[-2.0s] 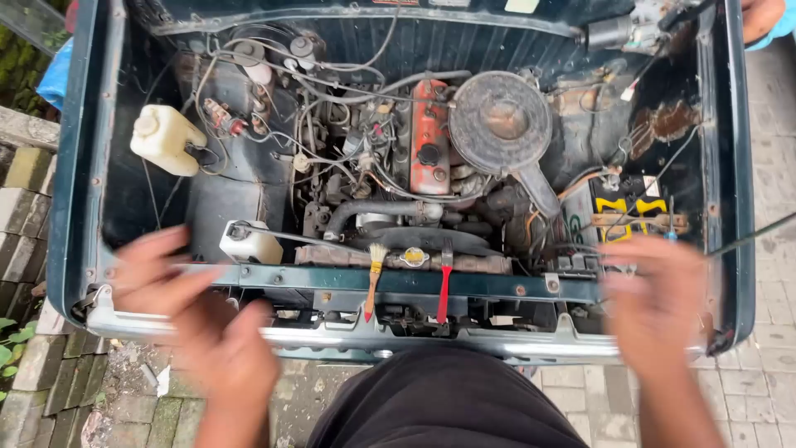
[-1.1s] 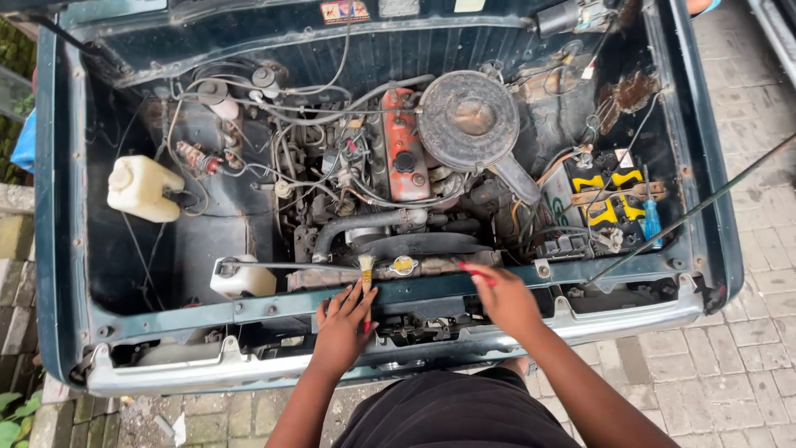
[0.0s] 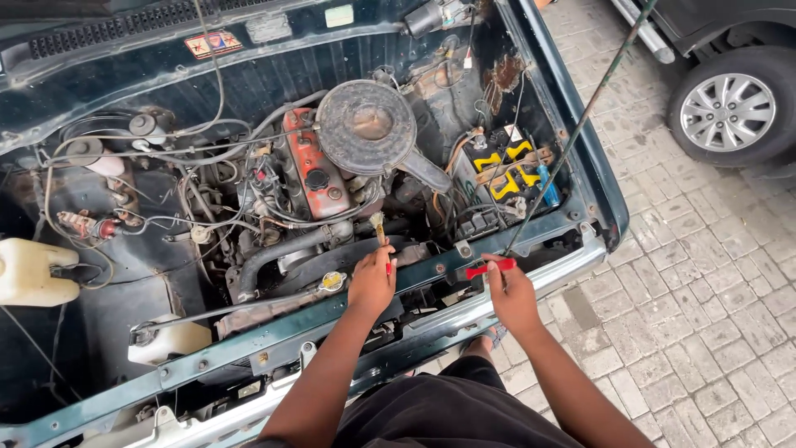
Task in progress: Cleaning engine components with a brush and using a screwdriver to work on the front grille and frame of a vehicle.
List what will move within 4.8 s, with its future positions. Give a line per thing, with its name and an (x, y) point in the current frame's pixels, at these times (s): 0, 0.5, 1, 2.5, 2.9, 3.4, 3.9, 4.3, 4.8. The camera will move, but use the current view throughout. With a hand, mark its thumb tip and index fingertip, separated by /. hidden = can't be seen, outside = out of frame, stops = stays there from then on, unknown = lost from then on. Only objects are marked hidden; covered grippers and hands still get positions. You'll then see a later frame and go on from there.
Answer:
red paintbrush with black bristles: (485, 269) (497, 231) (496, 223) (588, 188) (548, 178) (555, 174) (550, 183) (557, 174) (549, 182)
right hand: (492, 265)/(481, 256) (491, 230)/(490, 220) (493, 226)/(494, 222) (596, 190)/(579, 187) (544, 184)/(534, 177) (551, 176)/(544, 178) (552, 188)/(539, 189) (550, 177)/(548, 176) (549, 187)/(539, 193)

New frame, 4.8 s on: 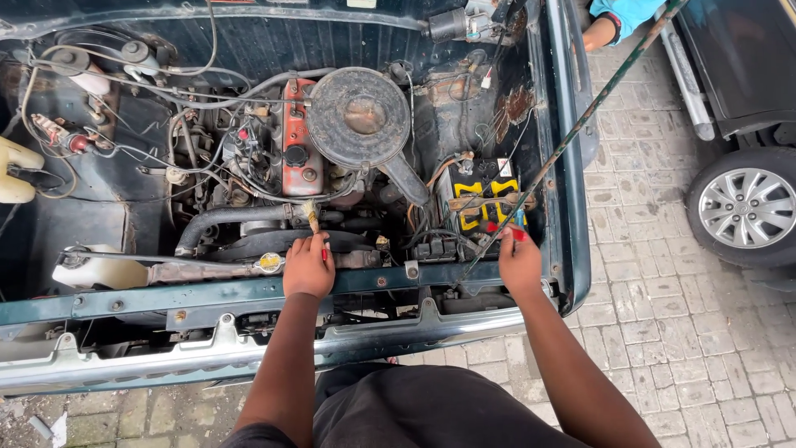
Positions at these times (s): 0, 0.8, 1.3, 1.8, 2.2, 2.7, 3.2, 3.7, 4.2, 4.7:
red paintbrush with black bristles: (502, 230) (496, 233) (478, 224) (465, 220) (482, 205) (502, 230) (508, 218) (514, 221) (516, 237) (494, 232)
right hand: (511, 233)/(500, 236) (504, 229)/(495, 236) (476, 225)/(478, 225) (462, 217)/(470, 222) (482, 199)/(485, 213) (505, 231)/(502, 230) (514, 224)/(507, 226) (524, 232)/(513, 228) (521, 239)/(510, 230) (502, 236)/(497, 238)

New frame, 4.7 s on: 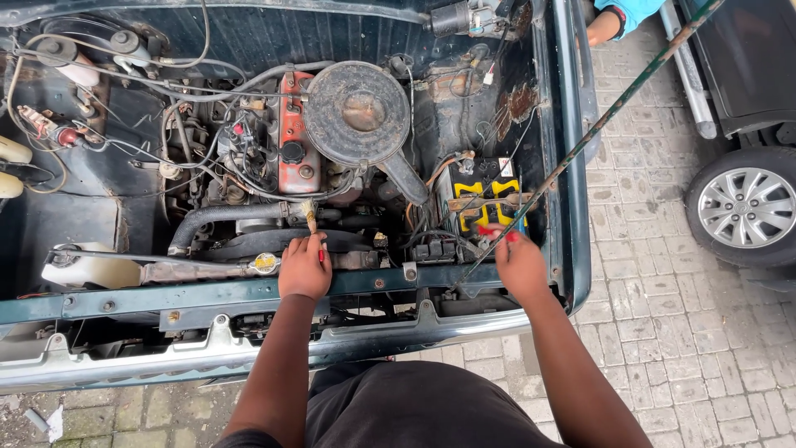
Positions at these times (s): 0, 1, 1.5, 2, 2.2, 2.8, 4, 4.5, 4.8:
red paintbrush with black bristles: (495, 234) (515, 245) (518, 264) (487, 280) (479, 282) (488, 274) (484, 239) (491, 230) (507, 215)
right hand: (504, 238)/(499, 239) (523, 249)/(510, 248) (525, 265)/(510, 267) (492, 284)/(480, 276) (477, 284)/(474, 272) (482, 274)/(482, 266) (488, 242)/(485, 248) (502, 236)/(491, 245) (516, 213)/(491, 219)

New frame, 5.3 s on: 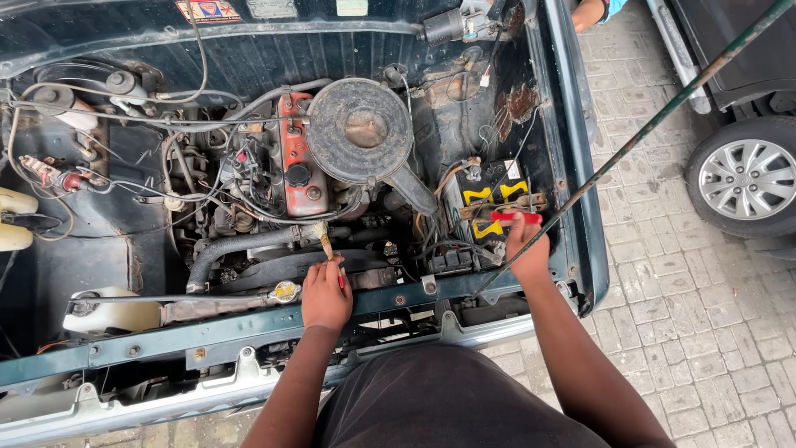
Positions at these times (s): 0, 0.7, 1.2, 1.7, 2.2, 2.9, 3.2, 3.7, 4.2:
red paintbrush with black bristles: (510, 218) (512, 221) (516, 221) (511, 224) (515, 213) (506, 187) (476, 179) (458, 186) (460, 192)
right hand: (515, 214)/(505, 228) (518, 219)/(503, 222) (530, 221)/(507, 221) (528, 219)/(504, 218) (522, 207)/(509, 211) (504, 182)/(507, 191) (473, 188)/(486, 197) (457, 185)/(466, 199) (457, 190)/(471, 204)

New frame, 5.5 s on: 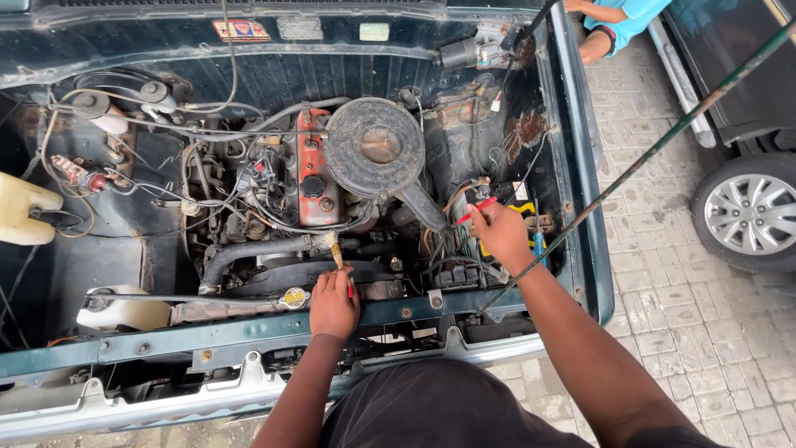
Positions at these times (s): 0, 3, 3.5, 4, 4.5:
red paintbrush with black bristles: (474, 213) hidden (374, 410) (537, 373) (536, 307)

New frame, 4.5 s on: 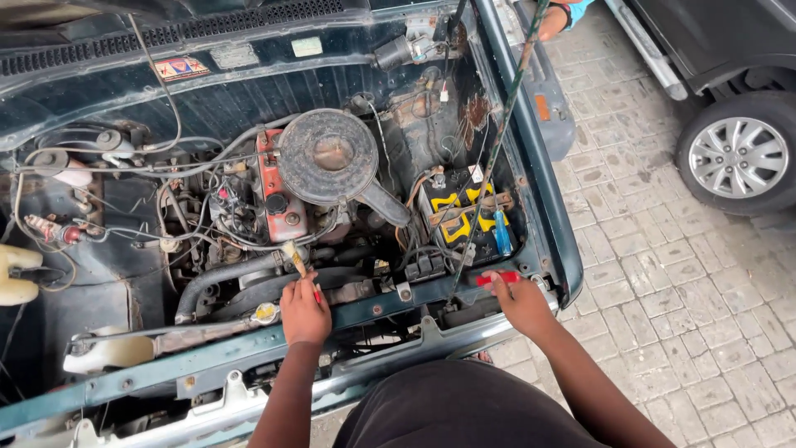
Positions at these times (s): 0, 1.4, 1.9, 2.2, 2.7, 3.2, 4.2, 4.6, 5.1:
yellow paintbrush with pale bristles and red tip: (303, 271) (348, 256) stops
red paintbrush with black bristles: (494, 279) (461, 183) (436, 187) (437, 186) (436, 180) (475, 179) (498, 181) (492, 186) (486, 181)
left hand: (318, 286)/(315, 274) (364, 276)/(360, 262) stops
right hand: (493, 272)/(486, 280) (467, 178)/(460, 183) (434, 191)/(430, 184) (437, 190)/(432, 184) (433, 185)/(432, 184) (480, 177)/(470, 182) (500, 180)/(490, 197) (495, 183)/(484, 201) (484, 183)/(485, 202)

